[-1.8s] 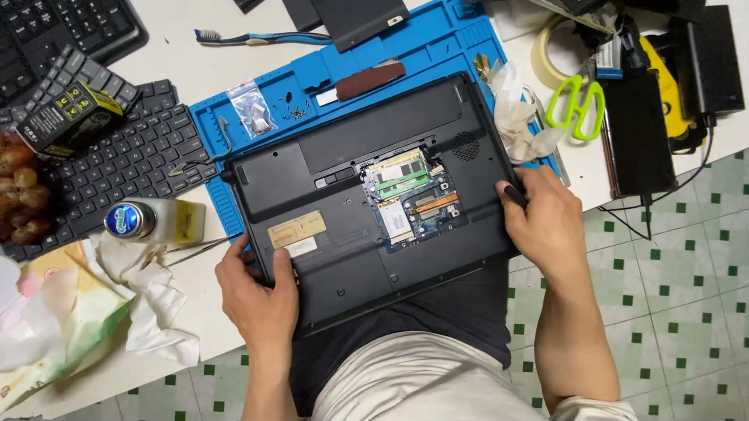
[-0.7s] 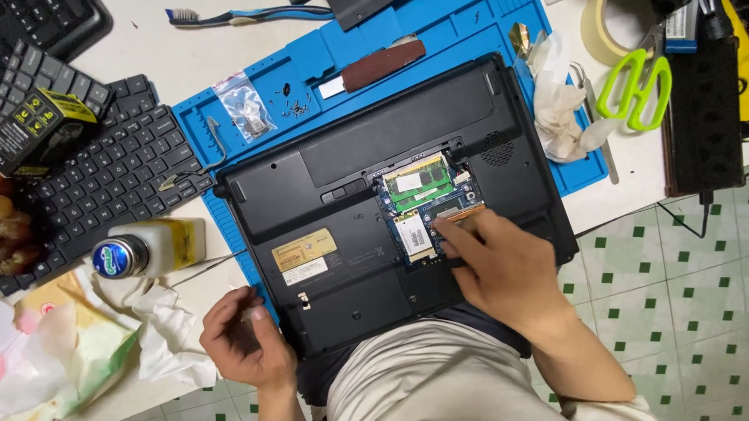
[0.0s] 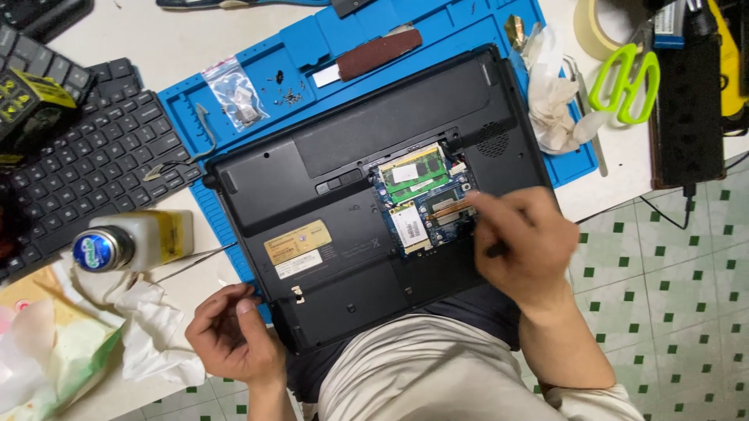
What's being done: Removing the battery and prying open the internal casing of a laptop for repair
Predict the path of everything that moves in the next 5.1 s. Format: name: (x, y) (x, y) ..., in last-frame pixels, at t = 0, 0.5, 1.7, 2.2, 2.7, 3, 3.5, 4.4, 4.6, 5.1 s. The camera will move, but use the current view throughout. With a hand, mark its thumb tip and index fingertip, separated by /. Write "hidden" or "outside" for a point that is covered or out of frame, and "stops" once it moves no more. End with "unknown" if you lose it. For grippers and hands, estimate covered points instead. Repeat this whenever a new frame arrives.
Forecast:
black precision screwdriver: (496, 249) (522, 222) (585, 224) (440, 205) (401, 192) (390, 195) (497, 107) (410, 165) (483, 132) (518, 129)
left hand: (241, 303)/(224, 305) (241, 299)/(225, 302) (246, 301)/(233, 297) (247, 298)/(236, 296) (245, 297)/(236, 293) (246, 298)/(236, 292) (245, 297)/(237, 290) (244, 293)/(237, 290) (256, 279)/(252, 266) (332, 178)/(282, 140)
right hand: (503, 220)/(471, 196) (544, 196)/(519, 171) (551, 205)/(568, 190) (411, 224)/(447, 185) (378, 207)/(419, 171) (371, 207)/(405, 176) (463, 111)/(555, 79) (390, 178)/(439, 150) (451, 132)/(532, 119) (494, 126)/(578, 102)

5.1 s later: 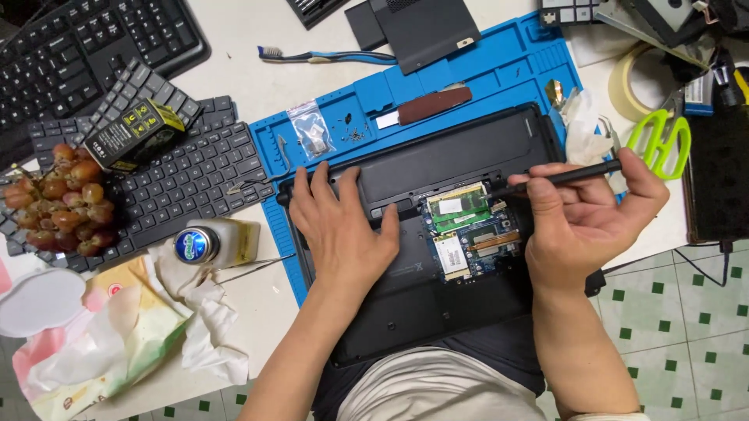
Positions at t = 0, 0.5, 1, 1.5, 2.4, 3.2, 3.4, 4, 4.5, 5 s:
black precision screwdriver: (564, 178) (573, 179) (571, 180) (529, 184) hidden hidden hidden hidden (546, 131) (522, 145)
left hand: (391, 208)/(353, 172) (389, 206)/(357, 164) (380, 215)/(383, 183) (385, 229)/(395, 205) (383, 227)/(391, 205) (370, 225)/(342, 173) (372, 225)/(341, 173) (373, 223)/(339, 174) (384, 207)/(368, 159) (391, 192)/(388, 159)
right hand: (542, 174)/(618, 159) (550, 175)/(629, 162) (540, 182)/(614, 164) (506, 194)/(567, 161) (435, 181)/(425, 190) (425, 199)/(427, 199) (425, 200)/(428, 199) (421, 199)/(421, 199) (545, 139)/(547, 125) (514, 166)/(498, 116)

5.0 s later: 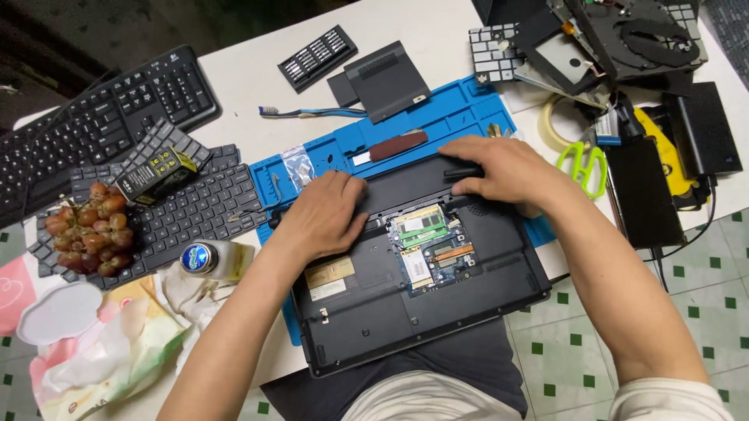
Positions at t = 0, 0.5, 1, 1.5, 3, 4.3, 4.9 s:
black laptop battery: (410, 182) (403, 183) (404, 166) (402, 177) (367, 94) stops
black precision screwdriver: (463, 173) (448, 165) (466, 131) (481, 156) (486, 124) (515, 117) (541, 110)
left hand: (363, 215)/(360, 188) (361, 214)/(365, 197) (361, 194)/(352, 163) (362, 198)/(351, 184) (320, 88)/(324, 100) (335, 266)/(322, 248) (335, 263)/(329, 244)
right hand: (459, 189)/(443, 152) (457, 180)/(437, 165) (452, 138)/(457, 134) (450, 169)/(447, 143) (477, 127)/(473, 123) (502, 107)/(506, 109) (521, 111)/(539, 100)

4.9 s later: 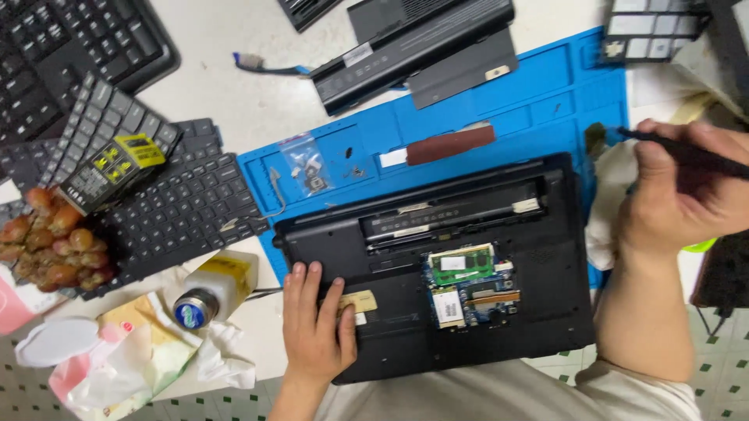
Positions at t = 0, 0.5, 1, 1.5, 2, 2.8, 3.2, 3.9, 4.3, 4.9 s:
black precision screwdriver: (691, 152) (734, 137) (713, 131) (711, 181) (596, 231) (591, 224) (583, 222) (572, 222) (583, 215) (582, 220)
right hand: (652, 135)/(695, 136) (684, 132)/outside (647, 133)/outside (671, 168)/outside (561, 224)/(652, 245) (563, 214)/(636, 231) (561, 212)/(609, 223) (564, 217)/(588, 221) (557, 208)/(610, 218) (555, 208)/(613, 227)

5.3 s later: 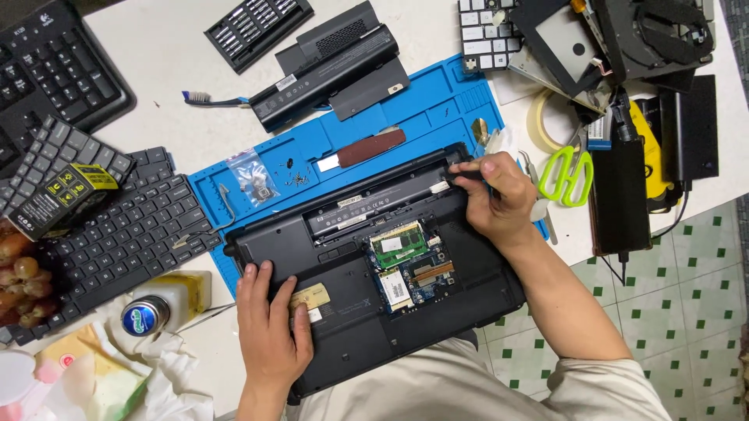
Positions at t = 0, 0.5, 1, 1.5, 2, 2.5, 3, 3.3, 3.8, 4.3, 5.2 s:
black precision screwdriver: (468, 175) (469, 170) (484, 173) (565, 212) (572, 232) (555, 258) (590, 310) (581, 311) (546, 336) (527, 335) (503, 346)
left hand: (299, 307)/(294, 280) (300, 307)/(294, 279) (298, 308)/(293, 280) (300, 308)/(295, 283) (304, 307)/(293, 283) (308, 309)/(299, 284) (304, 315)/(297, 291) stops
right hand: (463, 172)/(483, 169) (465, 171)/(481, 159) (468, 177)/(495, 177) (564, 220)/(576, 206) (572, 233)/(614, 222) (563, 259)/(576, 222) (581, 308)/(631, 298) (572, 309)/(629, 300) (528, 331)/(588, 330) (510, 330)/(563, 332) (492, 338)/(523, 353)

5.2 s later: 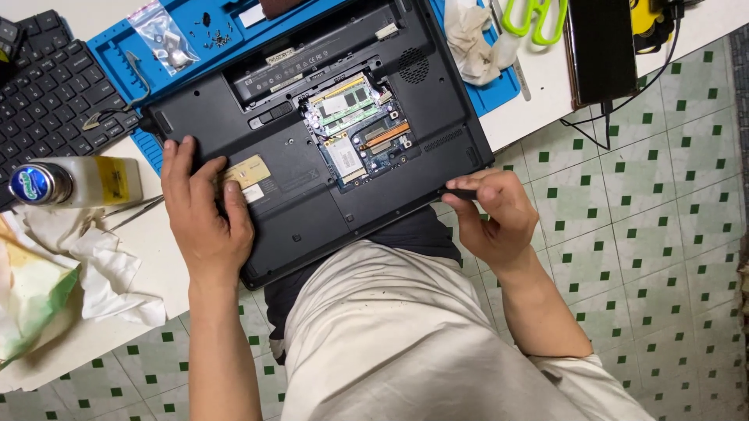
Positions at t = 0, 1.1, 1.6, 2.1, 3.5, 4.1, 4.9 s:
black precision screwdriver: (462, 193) (471, 191) (475, 189) (488, 191) outside outside outside
left hand: (229, 180)/(222, 161) (243, 188)/(231, 171) (440, 283)/(453, 273) (262, 280)/(233, 282) (180, 208)/(169, 194) (177, 186)/(184, 215) (178, 176)/(183, 197)
right hand: (453, 194)/(481, 185) (464, 194)/(497, 184) (467, 191)/(512, 183) (471, 194)/(527, 183) outside outside outside

